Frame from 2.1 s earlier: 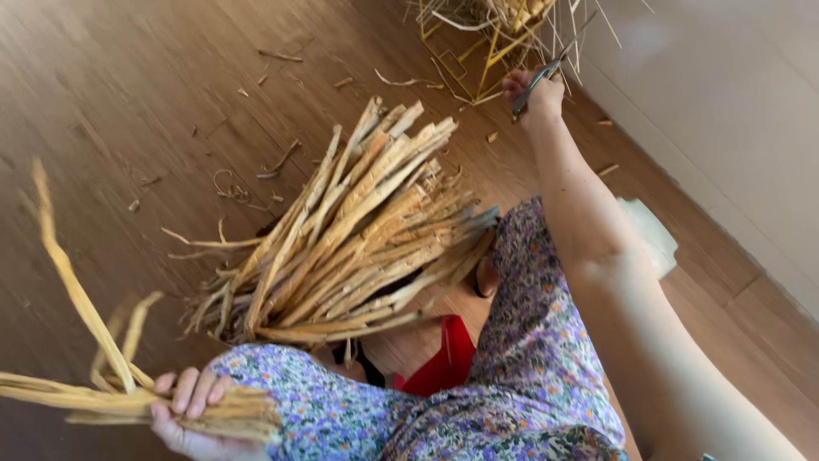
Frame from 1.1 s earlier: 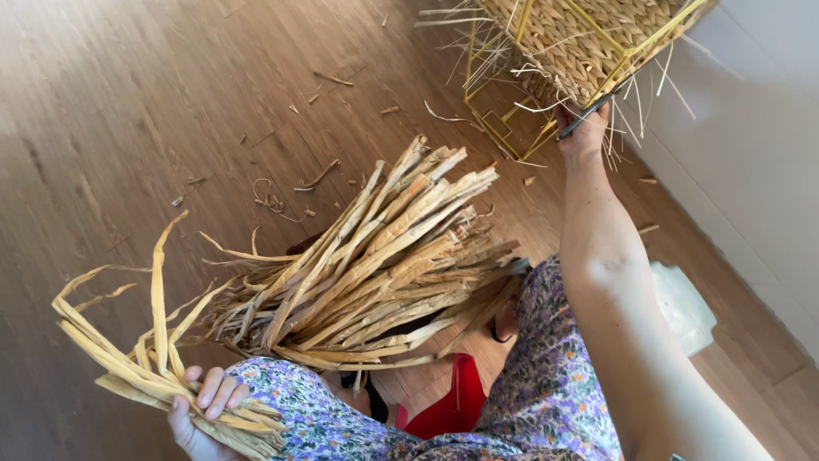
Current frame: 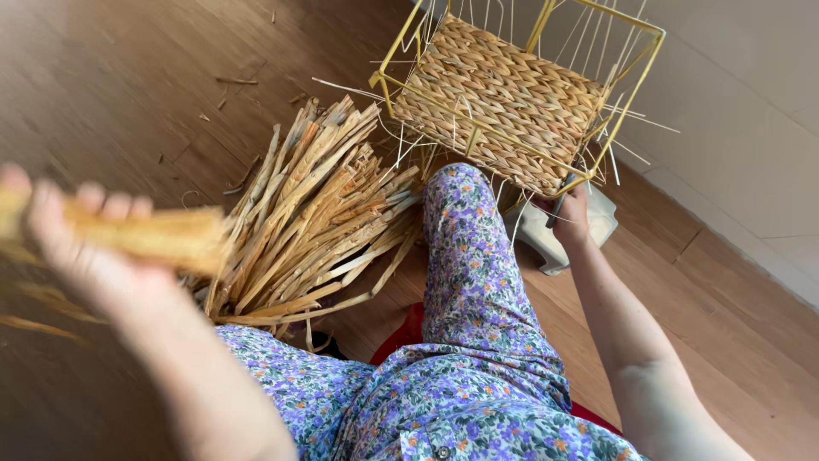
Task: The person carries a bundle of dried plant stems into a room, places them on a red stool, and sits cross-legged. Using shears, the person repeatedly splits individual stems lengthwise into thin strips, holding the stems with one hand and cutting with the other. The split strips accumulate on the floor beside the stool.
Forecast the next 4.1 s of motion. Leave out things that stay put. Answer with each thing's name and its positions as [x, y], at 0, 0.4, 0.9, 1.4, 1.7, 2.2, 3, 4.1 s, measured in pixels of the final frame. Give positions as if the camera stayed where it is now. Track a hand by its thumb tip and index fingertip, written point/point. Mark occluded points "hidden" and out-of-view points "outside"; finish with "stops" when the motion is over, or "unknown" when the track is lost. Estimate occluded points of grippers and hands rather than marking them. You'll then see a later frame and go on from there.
metal shears: [557, 207] [560, 210] [620, 212] [688, 226] [435, 274] [394, 248] [504, 190] [425, 253]
small bundle of dried stems: [77, 230] [538, 77] [537, 120] [472, 201] stops
partly woven wire-frame basket: [502, 100] [505, 101] [493, 128] stops
dried plant stem: hidden hidden hidden hidden [320, 171] [313, 168] [422, 286] [378, 364]
left hand: [56, 196]/[40, 175] [516, 112]/[485, 84] [559, 135]/[494, 91] [404, 180]/[402, 168] [312, 190]/[305, 191] [305, 181]/[297, 181] [417, 342]/[422, 323] [332, 299]/[324, 285]
right hand: [546, 176]/[547, 162] [551, 178]/[552, 163] [599, 213]/[605, 196] [634, 241]/[638, 201] [433, 306]/[421, 270] [385, 270]/[379, 247] [454, 232]/[473, 189] [393, 305]/[390, 244]

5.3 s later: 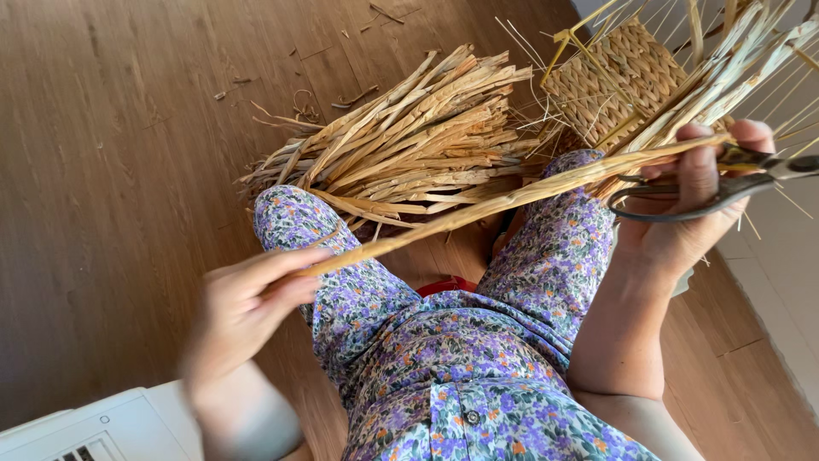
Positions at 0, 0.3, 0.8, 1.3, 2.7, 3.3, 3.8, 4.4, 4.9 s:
metal shears: [755, 173] [642, 166] [523, 177] [462, 232] [472, 214] [474, 216] [475, 219] [478, 208] [529, 191]
dried plant stem: [448, 223] [358, 301] [416, 265] [418, 252] [443, 192] [343, 220] [391, 102] [379, 174] [434, 271]
dried plant stem: hidden hidden hidden hidden hidden hidden [434, 97] [434, 110] [472, 202]
left hand: [318, 284]/[326, 249] [298, 304]/[295, 261] [444, 226]/[451, 217] [428, 202]/[429, 193] [440, 196]/[444, 198] [352, 107]/[356, 107] [394, 118]/[385, 111] [399, 159]/[398, 167] [446, 279]/[444, 280]
right hand: [698, 146]/[732, 132] [565, 181]/[589, 153] [466, 213]/[480, 164] [434, 273]/[444, 208] [449, 233]/[450, 215] [453, 222]/[455, 216] [455, 226]/[457, 219] [455, 217]/[458, 205] [475, 210]/[489, 185]

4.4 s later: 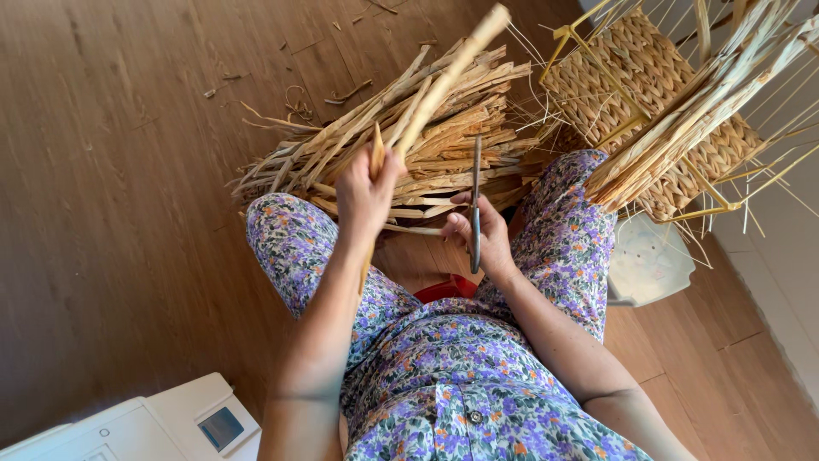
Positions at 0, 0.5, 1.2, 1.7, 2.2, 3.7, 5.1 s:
metal shears: [476, 205] [528, 188] [450, 260] [434, 275] [448, 244] [510, 232] [461, 238]
dried plant stem: [374, 173] [433, 271] [382, 290] [303, 352] [275, 320] [398, 234] [409, 223]
dried plant stem: [429, 105] [470, 200] [407, 245] [278, 388] [223, 346] [434, 251] [441, 245]
left hand: [394, 157]/[393, 164] [445, 279]/[443, 279] [379, 211]/[380, 200] outside [0, 354]/[59, 339] [430, 226]/[430, 222] [439, 217]/[431, 225]
right hand: [453, 215]/[455, 202] [473, 209]/[487, 183] [424, 296]/[416, 254] [424, 307]/[411, 284] [444, 268]/[445, 242] [467, 256]/[484, 191] [435, 274]/[451, 235]

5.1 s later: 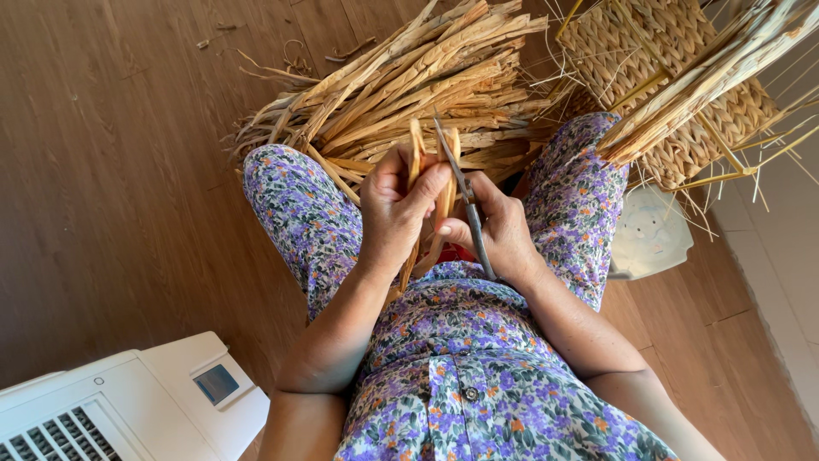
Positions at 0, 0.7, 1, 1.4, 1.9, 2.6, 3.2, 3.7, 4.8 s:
metal shears: [465, 195] [497, 176] [509, 171] [502, 172] [485, 173] [542, 151] [463, 208] [491, 182] [471, 195]
dried plant stem: [413, 173] [365, 211] [310, 195] [336, 162] [352, 71] [434, 252] [356, 128] [381, 157] [399, 162]
dried plant stem: [444, 199] [375, 173] hidden hidden hidden hidden hidden hidden hidden
dried plant stem: hidden hidden hidden hidden [393, 46] [487, 157] [409, 146] [438, 174] [442, 190]
left hand: [444, 168]/[436, 177] [345, 141]/[355, 129] [278, 95]/[284, 91] [355, 65]/[355, 71] [369, 80]/[362, 86] [455, 255]/[458, 252] [409, 125]/[390, 116] [425, 160]/[431, 143] [440, 167]/[433, 179]
right hand: [437, 228]/[453, 192] [465, 200]/[467, 181] [479, 189]/[476, 175] [472, 189]/[473, 162] [457, 192]/[460, 168] [489, 172]/[508, 137] [440, 222]/[451, 189] [451, 224]/[477, 160] [444, 224]/[462, 206]

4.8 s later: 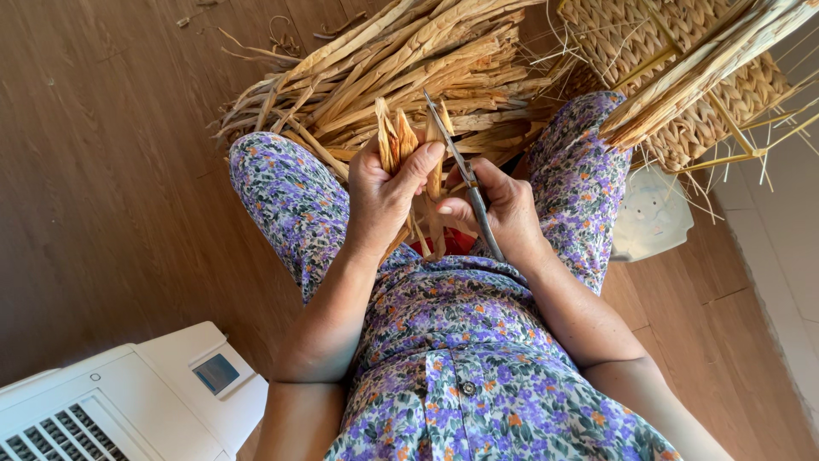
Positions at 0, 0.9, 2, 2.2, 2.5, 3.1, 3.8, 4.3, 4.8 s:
metal shears: [467, 177] [492, 153] [595, 136] [567, 160] [566, 154] [558, 172] [551, 157] [463, 171] [461, 171]
dried plant stem: [390, 143] [408, 22] [415, 195] [420, 189] [420, 183] [402, 186] [418, 180] [383, 163] [383, 164]
dried plant stem: hidden hidden [495, 174] [485, 171] [476, 168] [458, 169] [469, 175] [432, 150] [431, 151]
left hand: [433, 148]/[427, 161] [418, 42]/[406, 42] [445, 200]/[449, 196] [462, 202]/[450, 182] [459, 189]/[450, 177] [448, 188]/[443, 171] [458, 193]/[458, 185] [429, 163]/[430, 163] [426, 161]/[427, 172]
right hand: [440, 208]/[457, 188] [465, 164]/[464, 159] [514, 161]/[544, 126] [486, 184]/[516, 151] [482, 187]/[508, 148] [480, 194]/[510, 153] [478, 181]/[508, 138] [431, 223]/[465, 151] [422, 220]/[466, 154]

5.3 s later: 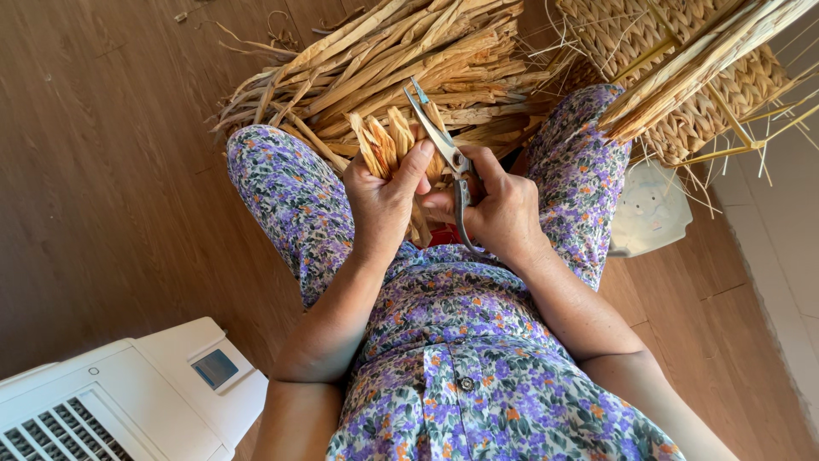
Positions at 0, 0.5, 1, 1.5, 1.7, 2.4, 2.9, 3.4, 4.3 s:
metal shears: [457, 163] [528, 126] [510, 120] [511, 126] [501, 131] [465, 167] [459, 180] [464, 180] [502, 134]
dried plant stem: [383, 149] [260, 153] [412, 25] [430, 50] [401, 71] [377, 141] [375, 146] [382, 139] [405, 37]
dried plant stem: hidden hidden hidden [460, 56] [446, 78] [439, 138] [430, 147] [440, 149] hidden
left hand: [425, 145]/[426, 156] [287, 135]/[286, 108] [428, 36]/[417, 31] [444, 67]/[434, 68] [436, 85]/[434, 90] [430, 152]/[419, 144] [421, 162]/[422, 141] [428, 158]/[428, 155] [419, 49]/[407, 48]
right hand: [424, 202]/[460, 150] [480, 154]/[497, 134] [480, 142]/[495, 123] [476, 143]/[493, 123] [460, 154]/[489, 121] [426, 204]/[467, 142] [424, 233]/[450, 157] [429, 219]/[454, 172] [466, 153]/[473, 140]

